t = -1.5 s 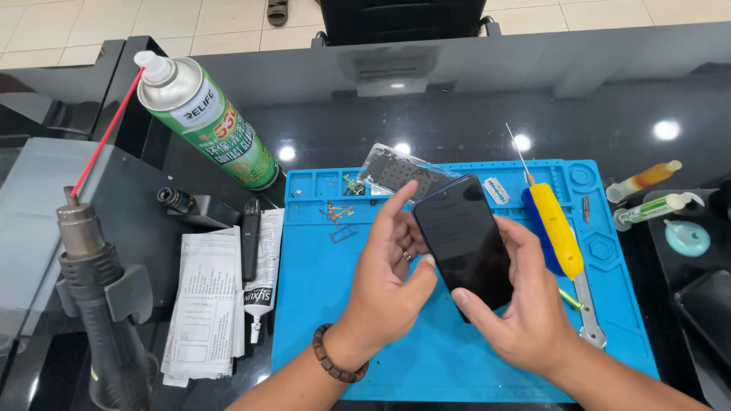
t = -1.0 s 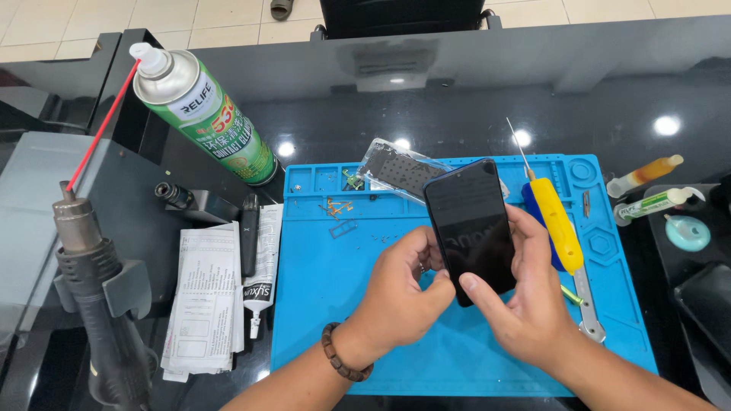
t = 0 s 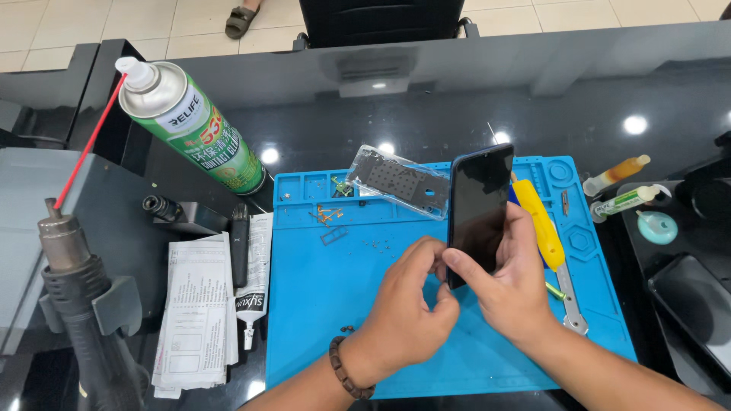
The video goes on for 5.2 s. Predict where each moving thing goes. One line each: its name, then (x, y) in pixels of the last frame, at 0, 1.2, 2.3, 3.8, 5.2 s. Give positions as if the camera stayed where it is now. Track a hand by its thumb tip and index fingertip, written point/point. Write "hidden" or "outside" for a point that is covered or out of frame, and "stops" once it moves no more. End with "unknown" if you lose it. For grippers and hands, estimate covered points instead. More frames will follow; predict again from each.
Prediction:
black smartphone: (479, 215) (485, 208) (447, 216) (427, 230) (431, 218)
left hand: (444, 293)/(451, 281) (431, 272)/(449, 249) (383, 249)/(405, 228) (380, 230)/(390, 184) (415, 248)/(432, 238)
right hand: (451, 255)/(482, 207) (467, 230)/(471, 228) (455, 266)/(494, 162) (440, 248)/(452, 211) (447, 244)/(458, 202)

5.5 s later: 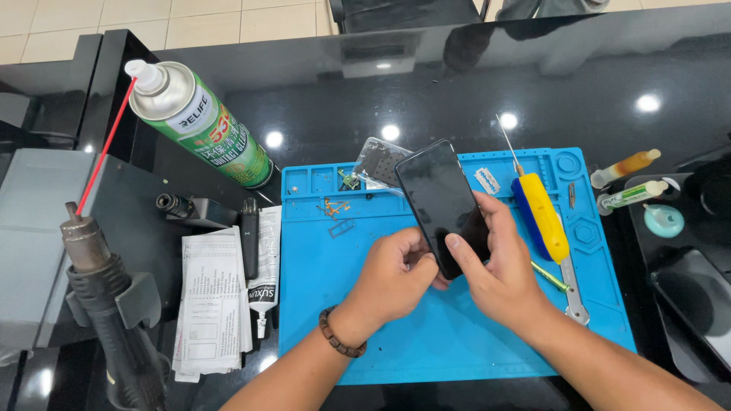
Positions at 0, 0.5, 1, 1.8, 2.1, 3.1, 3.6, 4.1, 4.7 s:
black smartphone: (443, 208) (449, 203) (448, 202) (459, 189) (469, 189) (449, 239) (455, 231) (450, 230) (441, 224)
left hand: (435, 260)/(449, 259) (440, 260)/(438, 262) (432, 269)/(447, 248) (421, 251)/(425, 190) (421, 247)/(430, 193) (389, 237)/(418, 199) (395, 246)/(413, 181) (388, 244)/(414, 183) (415, 229)/(405, 175)
right hand: (455, 237)/(467, 194) (433, 250)/(466, 192) (447, 244)/(460, 193) (473, 226)/(466, 197) (468, 234)/(471, 201) (466, 253)/(457, 199) (449, 268)/(468, 191) (444, 264)/(463, 195) (463, 242)/(444, 216)

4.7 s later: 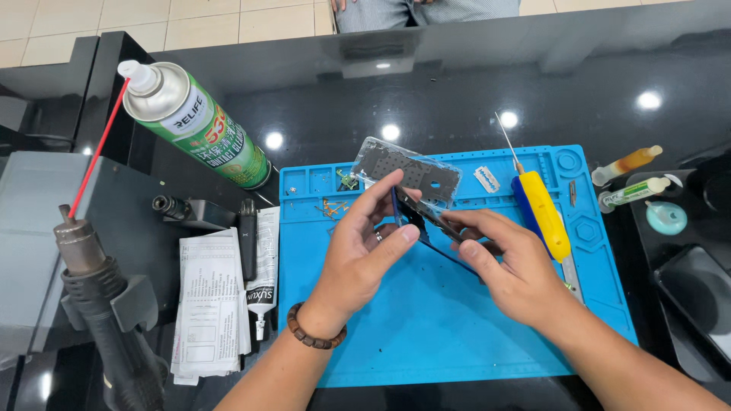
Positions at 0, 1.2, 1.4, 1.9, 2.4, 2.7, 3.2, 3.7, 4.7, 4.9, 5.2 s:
black smartphone: (440, 224) (449, 227) (450, 227) (457, 227) (465, 230) (469, 237) (463, 238) (462, 238) (440, 268) stops
blue phone midframe: (425, 237) (404, 251) (401, 253) (392, 244) (303, 215) (298, 201) (307, 191) stops
left hand: (413, 229)/(403, 174) (385, 205)/(397, 164) (365, 195)/(392, 166) (359, 188)/(380, 189) (286, 162)/(297, 169) (305, 149)/(300, 161) (302, 148)/(286, 132) (382, 183)/(368, 159) (429, 248)/(436, 233) stops
right hand: (462, 242)/(444, 216) (468, 231)/(426, 242) (473, 230)/(436, 235) (464, 236)/(442, 221) (469, 235)/(444, 237) (468, 242)/(443, 245) (478, 235)/(448, 232) (487, 237)/(448, 227) (456, 250)/(457, 240) stops

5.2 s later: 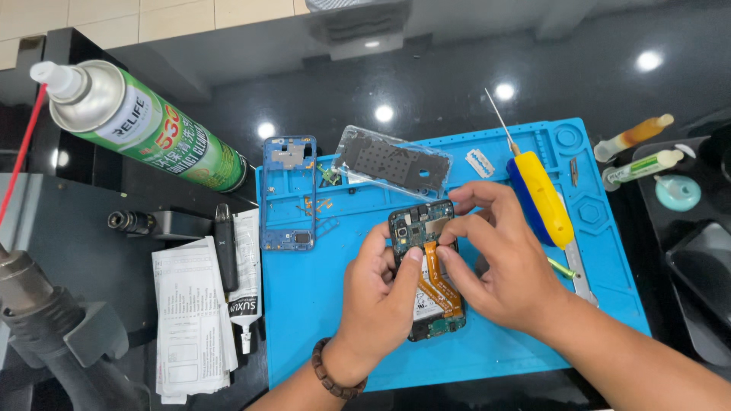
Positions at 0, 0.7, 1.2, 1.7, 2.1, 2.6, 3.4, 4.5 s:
left hand: (417, 249)/(423, 232) (423, 255)/(427, 230) (419, 260)/(425, 229) (422, 262)/(428, 229) (425, 266)/(430, 232) (423, 259)/(433, 229) stops
right hand: (443, 248)/(446, 242) (447, 250)/(448, 247) (441, 251)/(440, 242) (439, 252)/(440, 249) (444, 255)/(443, 253) (447, 254)/(446, 252) (447, 251)/(446, 251) (454, 259)/(448, 251)

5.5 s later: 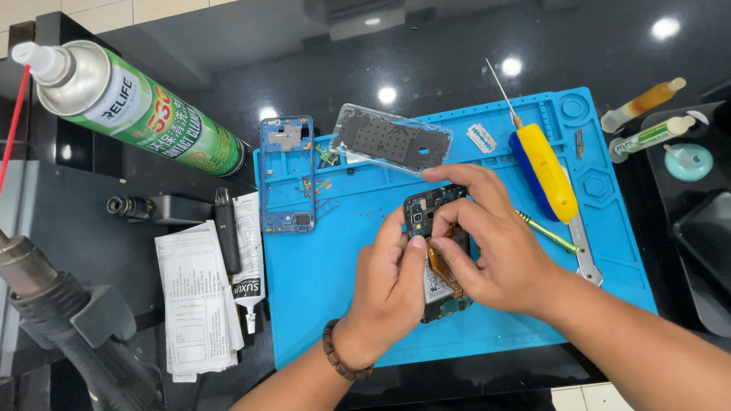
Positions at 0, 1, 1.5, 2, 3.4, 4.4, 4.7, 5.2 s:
black smartphone: (439, 252) (425, 240) (415, 250) (399, 243) (404, 253) (415, 260) stops
small gray pry pick: hidden hidden (492, 244) hidden (462, 232) (461, 220) stops
left hand: (420, 238)/(432, 203) (411, 226)/(414, 192) (409, 219)/(409, 202) (396, 210)/(390, 193) (400, 216)/(395, 204) (417, 229)/(404, 218) stops
right hand: (436, 236)/(438, 237) (461, 204)/(462, 190) (493, 196)/(493, 162) (463, 208)/(457, 204) (465, 219)/(461, 212) (461, 223)/(475, 221) stops

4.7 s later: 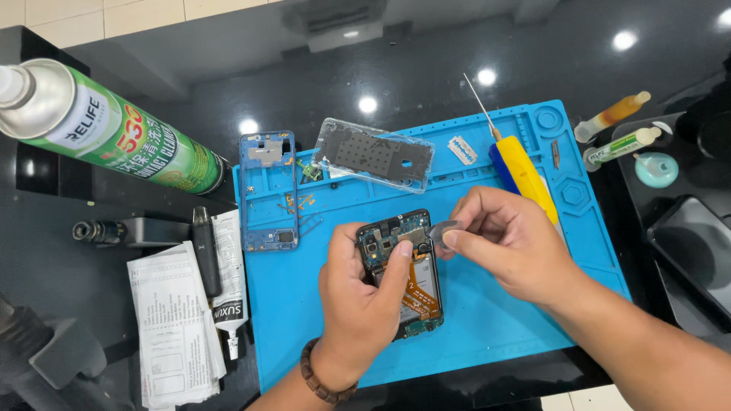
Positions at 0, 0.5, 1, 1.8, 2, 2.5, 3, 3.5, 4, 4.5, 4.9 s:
small gray pry pick: (444, 234) (445, 233) (445, 234) (445, 228) (442, 231) (438, 231) (439, 231) (468, 251) stops
left hand: (406, 246)/(389, 238) (406, 247)/(388, 238) (409, 250)/(388, 248) (403, 245)/(390, 228) (403, 243)/(389, 228) (404, 243)/(391, 229) (403, 242)/(390, 226) (394, 241)/(387, 226) (406, 257)/(402, 225) stops
right hand: (445, 236)/(460, 235) (445, 236)/(458, 235) (445, 235)/(456, 235) (449, 230)/(447, 234) (447, 231)/(446, 235) (445, 231)/(444, 234) (442, 232)/(436, 234) (465, 255)/(458, 243) (436, 243)/(436, 218) (434, 246)/(442, 241) (478, 214)/(474, 185)

